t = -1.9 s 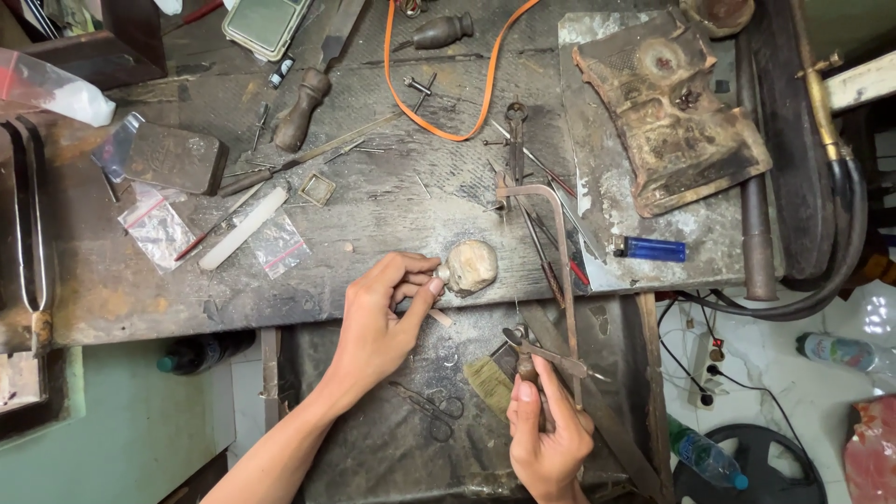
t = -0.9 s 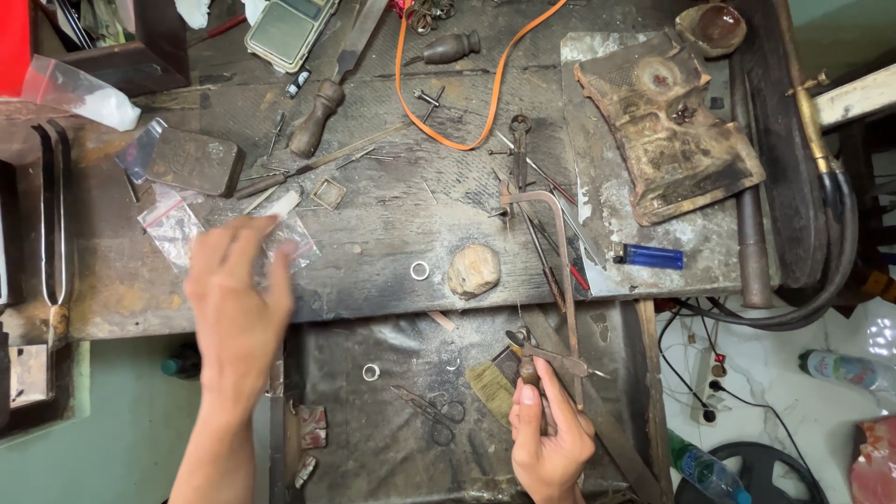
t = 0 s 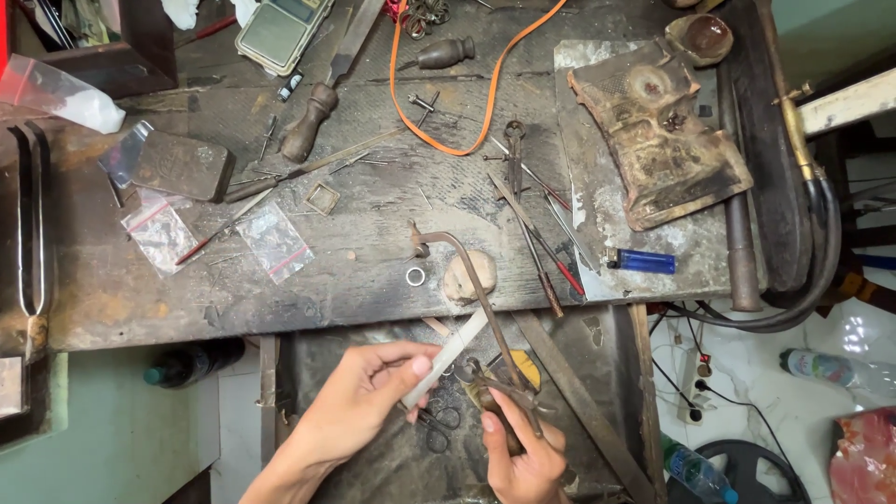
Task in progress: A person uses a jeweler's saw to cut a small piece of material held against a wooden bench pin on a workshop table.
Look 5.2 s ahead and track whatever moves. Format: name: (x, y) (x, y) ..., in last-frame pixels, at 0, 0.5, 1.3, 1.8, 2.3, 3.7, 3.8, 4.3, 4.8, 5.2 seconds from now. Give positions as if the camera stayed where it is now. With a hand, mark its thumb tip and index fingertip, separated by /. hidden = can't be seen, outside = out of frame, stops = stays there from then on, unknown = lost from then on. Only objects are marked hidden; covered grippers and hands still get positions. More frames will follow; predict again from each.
jeweler's saw with wooden handle: (498, 336) (493, 339) (514, 331) (524, 329) (506, 317) (495, 317) (498, 325) (490, 305) (500, 320) (496, 304)
small silver ring: (414, 276) (414, 276) (414, 276) (419, 271) (444, 280) stops
white wax stick: (445, 358) (338, 273) (263, 252) stops
left hand: (427, 364)/(448, 355) (326, 294)/(335, 277) (381, 322)/(391, 292) (419, 285)/(422, 259) (445, 292)/(448, 271) (437, 287)/(442, 286) (436, 287)/(442, 287) (437, 285)/(439, 292) stops
right hand: (489, 416)/(495, 392) (485, 423)/(494, 399) (500, 418)/(511, 395) (509, 423)/(531, 395) (493, 419)/(497, 394) (489, 405)/(489, 375) (493, 412)/(491, 384) (486, 397)/(486, 364) (499, 413)/(496, 380) (495, 398)/(491, 360)

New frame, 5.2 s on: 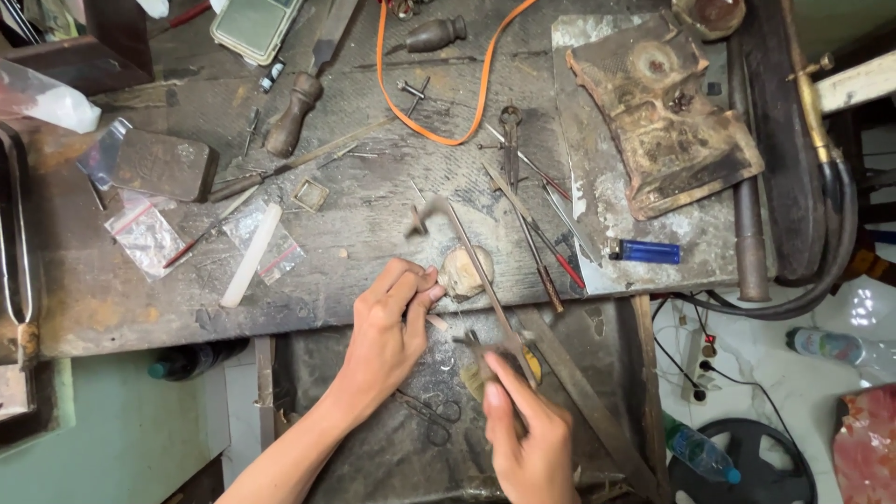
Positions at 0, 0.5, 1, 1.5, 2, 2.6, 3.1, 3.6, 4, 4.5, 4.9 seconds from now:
jeweler's saw with wooden handle: (494, 302) (495, 317) (505, 321) (503, 318) (490, 296) (493, 302) (491, 309) (492, 300) stops
right hand: (494, 399)/(490, 360) (495, 411)/(492, 373) (500, 418)/(497, 382) (497, 414)/(495, 376) (488, 395)/(487, 358) (491, 402)/(488, 366) (487, 406)/(487, 367) (493, 399)/(490, 363) (488, 396)/(487, 360) stops

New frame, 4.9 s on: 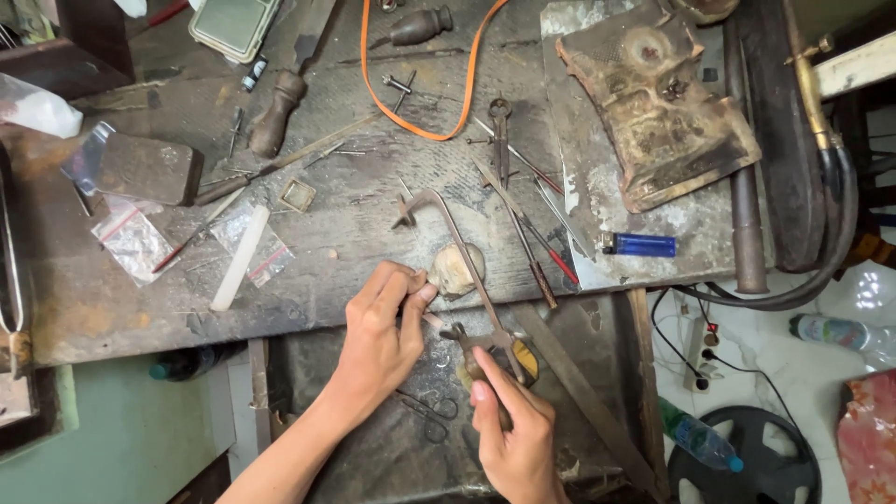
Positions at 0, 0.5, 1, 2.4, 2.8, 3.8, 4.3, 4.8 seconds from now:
jeweler's saw with wooden handle: (483, 294) (489, 300) (504, 296) (481, 290) stops
left hand: (422, 287)/(415, 302) (423, 286)/(416, 304) (425, 285)/(429, 274) (421, 291)/(428, 285) (423, 287)/(427, 289) (423, 289)/(427, 291) (424, 289)/(428, 294) (423, 288)/(426, 299)
right hand: (480, 391)/(478, 355) (485, 400)/(484, 363) (497, 394)/(499, 357) (482, 389)/(480, 355) (482, 385)/(478, 347) (482, 392)/(482, 355) stops

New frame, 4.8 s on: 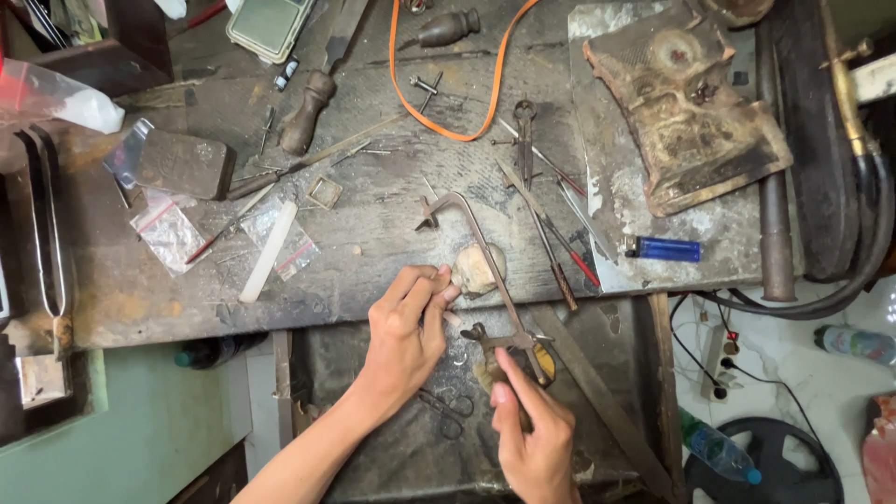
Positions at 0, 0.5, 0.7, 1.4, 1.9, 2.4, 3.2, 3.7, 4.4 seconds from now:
jeweler's saw with wooden handle: (504, 291) (505, 297) (500, 281) (501, 295) (507, 300) (510, 307) (503, 300) (502, 308) (506, 321)
right hand: (500, 392)/(500, 354) (499, 388)/(498, 350) (497, 380)/(495, 343) (499, 392)/(498, 356) (507, 399)/(503, 362) (515, 407)/(509, 367) (508, 397)/(505, 358) (504, 403)/(502, 364) (505, 412)/(506, 374)

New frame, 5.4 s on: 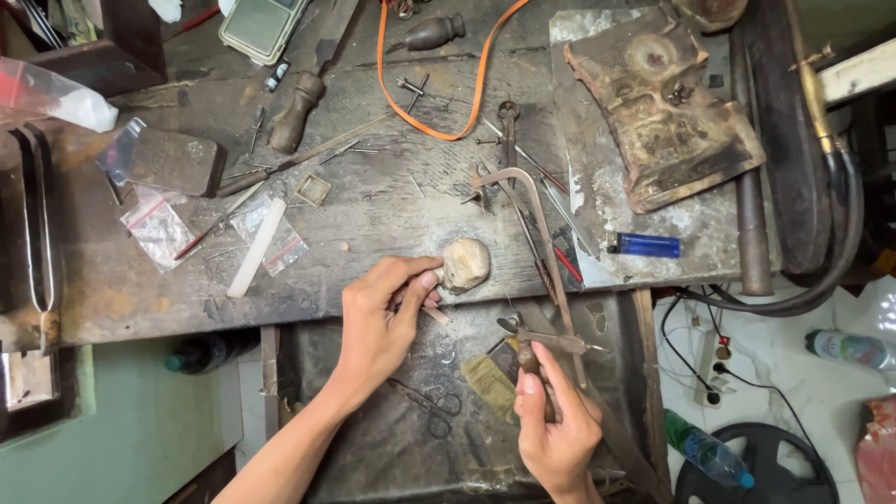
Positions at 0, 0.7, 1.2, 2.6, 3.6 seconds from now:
jeweler's saw with wooden handle: (557, 284) (563, 281) (566, 283) (574, 281) (475, 328)
small silver ring: (438, 273) (433, 274) (434, 278) (411, 278) (411, 278)
white wax stick: (258, 246) (258, 246) (258, 246) (258, 246) (417, 350)
left hand: (429, 278)/(440, 267) (433, 287)/(437, 266) (434, 293)/(430, 253) (324, 274)/(318, 248) (410, 341)/(418, 357)
right hand: (528, 383)/(539, 349) (529, 381)/(541, 350) (531, 381)/(544, 350) (533, 381)/(545, 351) (490, 413)/(492, 389)

